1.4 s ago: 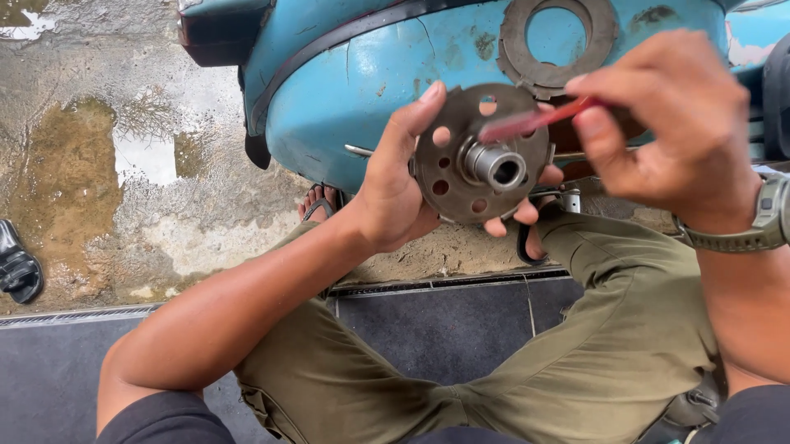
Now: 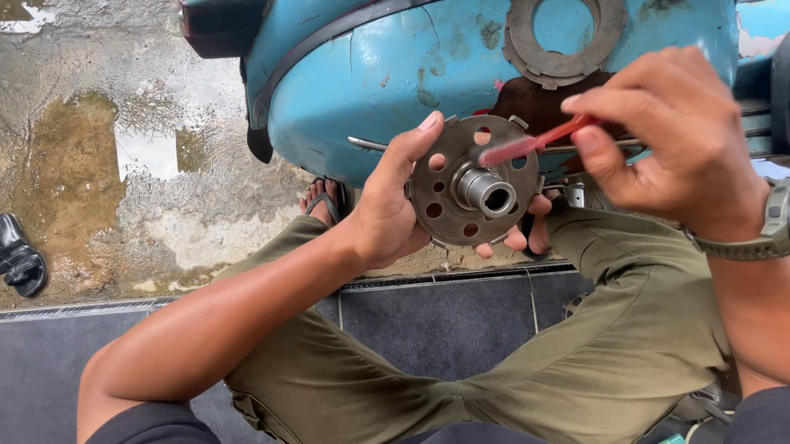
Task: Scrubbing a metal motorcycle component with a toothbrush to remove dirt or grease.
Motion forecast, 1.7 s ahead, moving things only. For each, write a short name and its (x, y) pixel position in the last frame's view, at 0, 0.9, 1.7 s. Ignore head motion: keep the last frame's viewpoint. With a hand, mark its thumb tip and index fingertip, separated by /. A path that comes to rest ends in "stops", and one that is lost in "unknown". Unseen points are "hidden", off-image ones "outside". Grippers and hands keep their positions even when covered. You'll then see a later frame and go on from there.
red toothbrush: (547, 137) (557, 123) (558, 118)
left hand: (442, 115)/(535, 147) (442, 111)/(538, 128) (436, 108)/(540, 135)
right hand: (582, 129)/(572, 108) (593, 119)/(586, 93) (597, 111)/(586, 92)

